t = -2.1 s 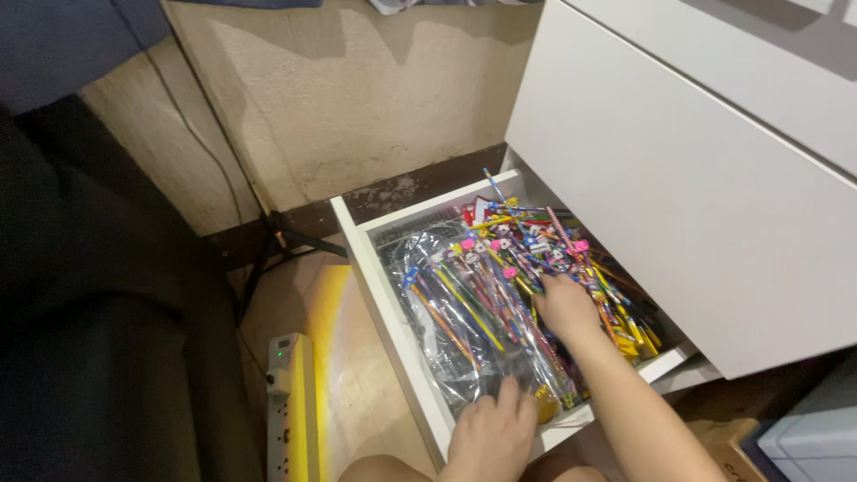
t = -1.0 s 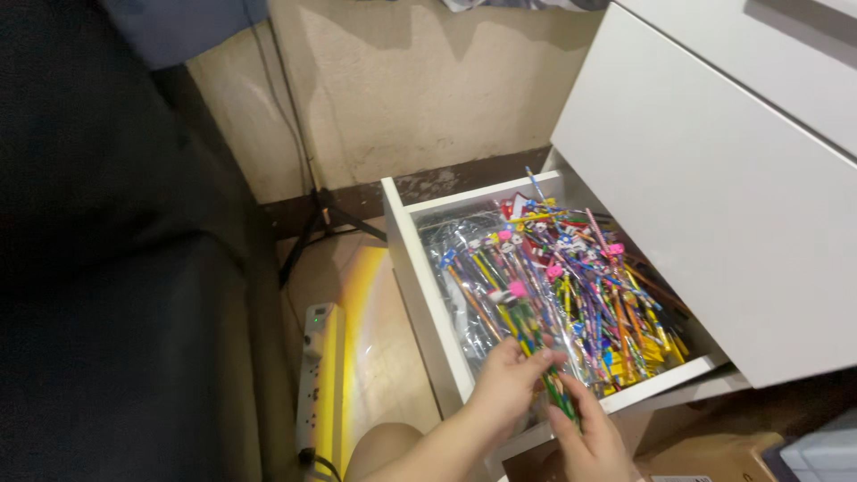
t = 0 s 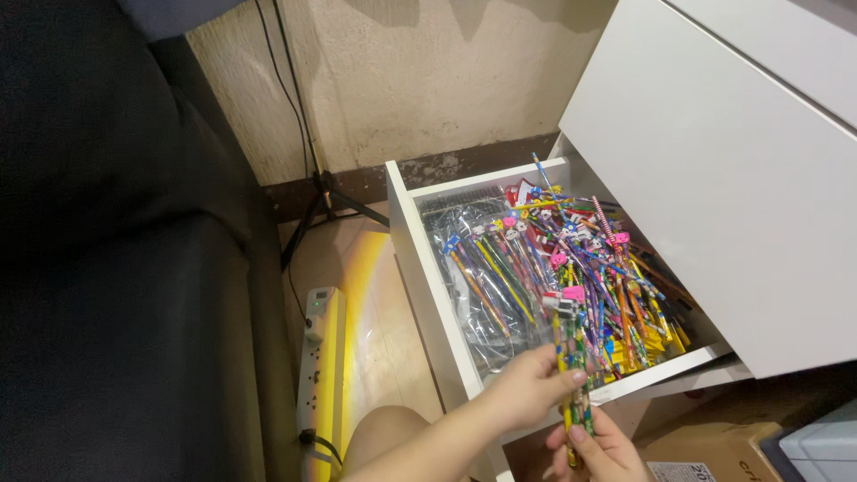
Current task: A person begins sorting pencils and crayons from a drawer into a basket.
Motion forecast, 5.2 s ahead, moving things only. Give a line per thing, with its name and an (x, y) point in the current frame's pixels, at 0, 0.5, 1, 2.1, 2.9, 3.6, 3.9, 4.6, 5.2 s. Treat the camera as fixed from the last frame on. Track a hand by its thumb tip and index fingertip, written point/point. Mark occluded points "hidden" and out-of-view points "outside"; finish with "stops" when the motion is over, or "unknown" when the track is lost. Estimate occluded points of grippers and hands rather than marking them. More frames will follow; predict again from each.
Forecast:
bunch of green and yellow pencils: (572, 368) (617, 389) (580, 418) (542, 339) (485, 284) (470, 285) (467, 295) stops
left hand: (584, 383)/(589, 369) (532, 373)/(535, 358) (518, 379)/(561, 330) (563, 380)/(570, 331) (539, 366)/(554, 323) (548, 381)/(562, 346) (553, 391)/(563, 357) stops
right hand: (572, 438)/(562, 434) (621, 460)/(611, 441) (606, 480)/(590, 456) (575, 402)/(565, 395) (524, 336)/(508, 304) (516, 367)/(508, 354) (517, 379)/(512, 362) (536, 437)/(536, 411) (515, 439)/(523, 410)

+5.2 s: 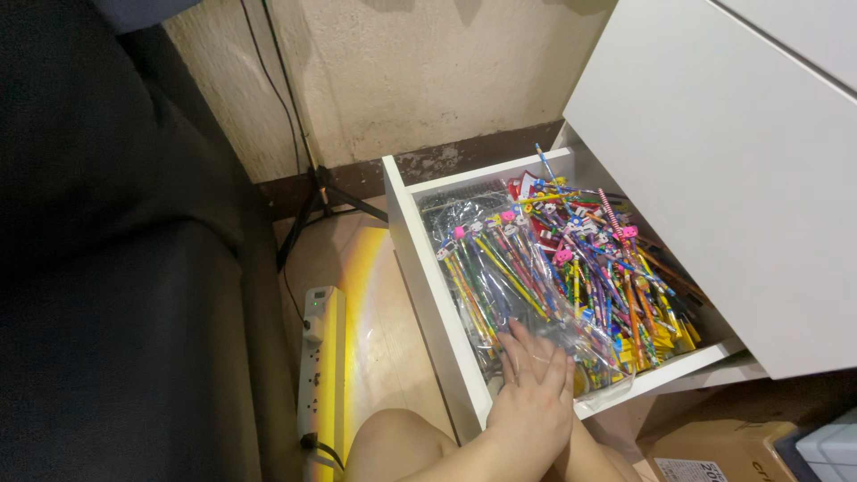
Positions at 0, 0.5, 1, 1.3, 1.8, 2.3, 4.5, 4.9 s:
left hand: (561, 401)/(573, 366) (567, 395)/(574, 355) (568, 417)/(576, 385) (569, 418)/(578, 380) (569, 417)/(577, 385) (569, 420)/(576, 386) (581, 423)/(583, 391) (573, 410)/(580, 373)
right hand: (523, 444)/(531, 413) (494, 385)/(507, 355) (519, 365)/(518, 341) (514, 366)/(528, 356) (516, 363)/(527, 353) (513, 365)/(530, 355) (600, 455)/(591, 414) (517, 336)/(511, 314)

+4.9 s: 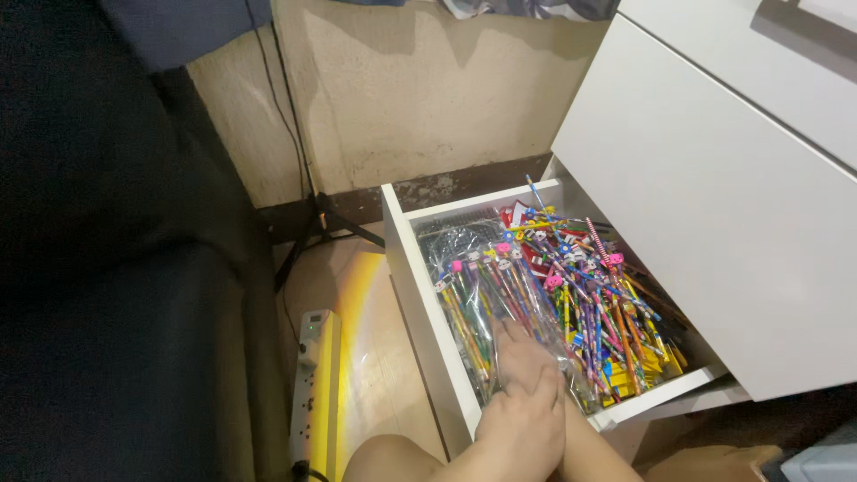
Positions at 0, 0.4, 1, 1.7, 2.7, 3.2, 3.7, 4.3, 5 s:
clear plastic bag of pencils: (501, 316) (505, 320) (507, 321) (507, 323) (503, 314) (511, 309) (532, 336) (514, 318) (524, 324)
pink patterned pencil: hidden hidden hidden (573, 433) (466, 317) (464, 309) hidden hidden hidden
left hand: (554, 418)/(561, 383) (547, 425)/(554, 389) (557, 427)/(555, 398) (550, 422)/(558, 381) (575, 410)/(579, 393) (589, 404)/(590, 399) (588, 430)/(597, 410) (556, 367)/(547, 347) (533, 328)/(493, 288)
right hand: (503, 350)/(497, 329) (562, 471)/(541, 456) (612, 337)/(612, 339) (570, 446)/(557, 438) (487, 345)/(480, 339) (478, 342)/(471, 333) (516, 415)/(493, 396) (502, 358)/(491, 334) outside

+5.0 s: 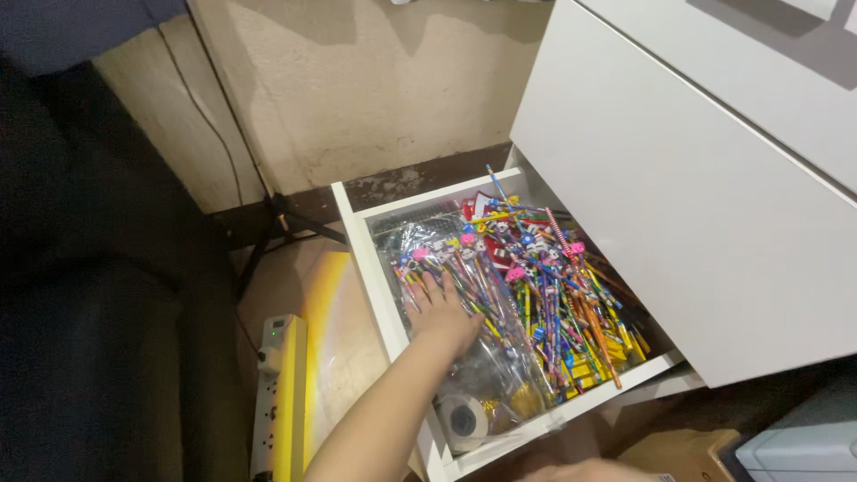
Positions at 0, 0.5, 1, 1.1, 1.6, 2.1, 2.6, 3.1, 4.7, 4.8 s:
clear plastic bag of pencils: (475, 317) (467, 316) (466, 315) (466, 315) (462, 313) (466, 314) (464, 314) (463, 316) (453, 307) (449, 304)
bunch of yellow and purple pencils: hidden hidden hidden hidden hidden (563, 244) (541, 277) (573, 277) (570, 445) (542, 418)
left hand: (484, 321)/(444, 282) (468, 401)/(473, 367) (485, 404)/(485, 382) (484, 401)/(482, 386) (483, 404)/(483, 389) (485, 407)/(482, 396) (484, 408)/(477, 400) (483, 414)/(476, 411) (500, 398)/(514, 348) (498, 390)/(514, 348)
right hand: outside (558, 290)/(561, 277) (571, 302)/(574, 289) (570, 304)/(574, 292) (511, 316)/(531, 327) (564, 277)/(566, 281) (549, 317)/(551, 310) (573, 315)/(563, 306) outside/(581, 471) (548, 469)/(543, 435)

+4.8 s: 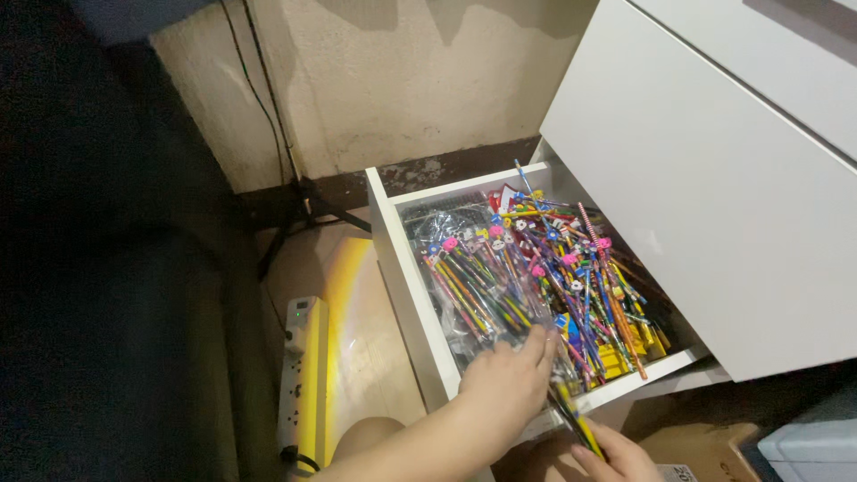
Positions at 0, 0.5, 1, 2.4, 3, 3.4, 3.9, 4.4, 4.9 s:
clear plastic bag of pencils: (490, 292) (495, 287) (508, 308) (496, 295) (487, 304) stops
bunch of yellow and purple pencils: (570, 408) (464, 292) (472, 326) (458, 305) hidden hidden hidden hidden hidden
bunch of blue and purple pencils: hidden hidden hidden hidden hidden (579, 285) (592, 281) (594, 277) (563, 291)
left hand: (538, 377)/(554, 337) (547, 388)/(558, 341) (553, 401)/(563, 368) (540, 398)/(546, 365) (531, 417)/(538, 386) (543, 410)/(537, 391) (553, 407)/(547, 408) (548, 418)/(546, 408) (512, 419)/(504, 424)
right hand: (576, 457)/(570, 425) (495, 342)/(481, 300) (497, 366)/(494, 335) (494, 368)/(465, 341) (591, 314)/(597, 330) (587, 308)/(594, 315) (617, 325)/(613, 320) (607, 309)/(619, 308) (559, 321)/(580, 336)

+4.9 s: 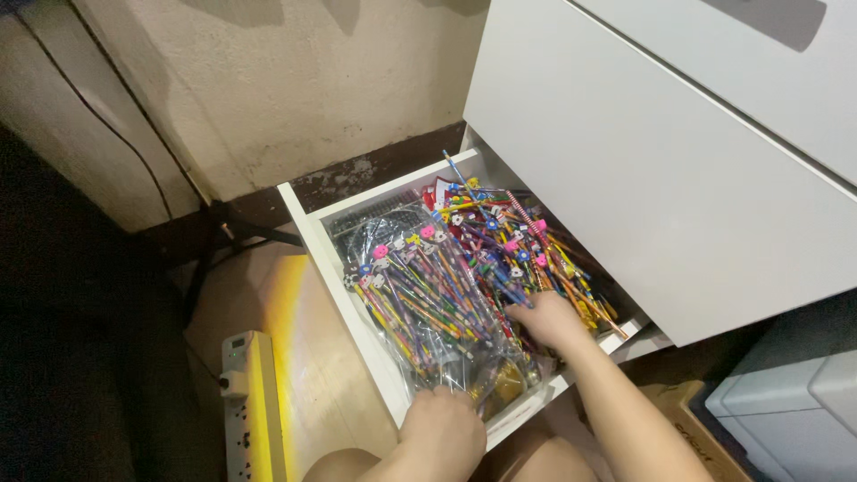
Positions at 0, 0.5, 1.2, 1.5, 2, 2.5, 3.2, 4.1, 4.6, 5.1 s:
bunch of blue and purple pencils: (506, 284) (551, 234) (508, 295) (549, 268) (541, 274) (535, 280) (543, 280) (527, 242) (516, 283) (513, 320)
left hand: (471, 433)/(464, 437) (475, 439)/(472, 445) (479, 438)/(473, 439) (478, 441)/(473, 446) (476, 439)/(473, 446) (475, 444)/(469, 448) (472, 443)/(468, 448) (478, 439)/(475, 440) (475, 346)/(432, 300) (481, 313)/(475, 315)
right hand: (506, 317)/(530, 327) (553, 266)/(556, 266) (511, 328)/(517, 337) (543, 308)/(545, 306) (560, 317)/(563, 307) (548, 318)/(555, 308) (552, 318)/(557, 319) (547, 285)/(546, 290) (534, 328)/(536, 333) (525, 365)/(525, 367)

